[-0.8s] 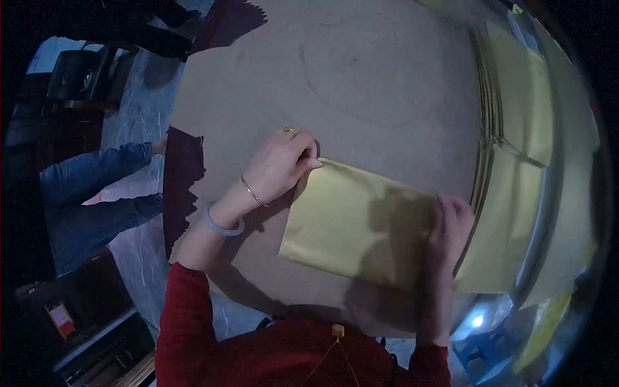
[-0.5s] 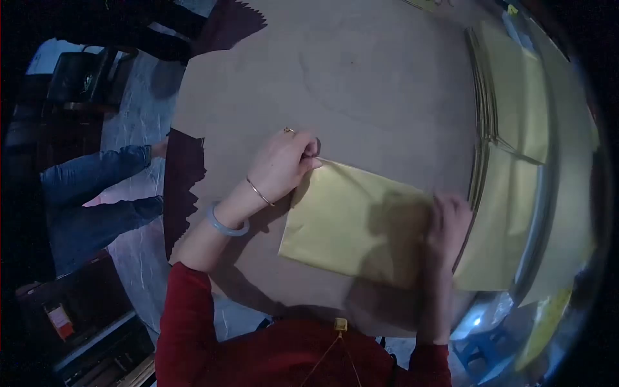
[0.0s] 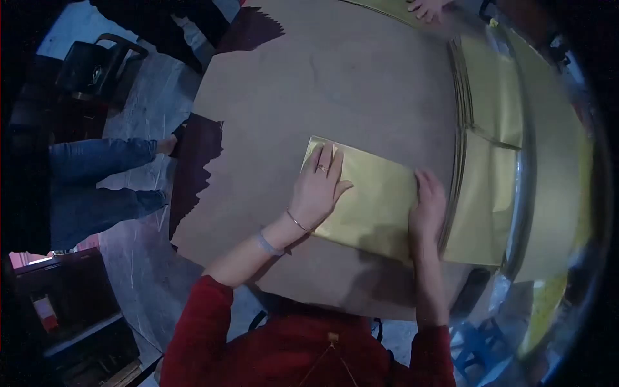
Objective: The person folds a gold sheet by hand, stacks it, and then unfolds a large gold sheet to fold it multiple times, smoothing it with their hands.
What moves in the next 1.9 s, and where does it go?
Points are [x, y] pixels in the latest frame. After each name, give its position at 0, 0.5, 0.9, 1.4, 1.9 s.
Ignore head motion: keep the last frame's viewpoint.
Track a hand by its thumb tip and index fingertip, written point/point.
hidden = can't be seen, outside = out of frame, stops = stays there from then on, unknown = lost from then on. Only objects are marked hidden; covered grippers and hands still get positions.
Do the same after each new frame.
left hand: [345, 181]/[339, 151] [336, 177]/[334, 147] [337, 177]/[321, 144] [338, 207]/[336, 180] [317, 200]/[306, 172]
right hand: [422, 191]/[421, 173] [333, 174]/[339, 145] [406, 187]/[423, 165] [346, 219]/[358, 193] [393, 226]/[413, 205]

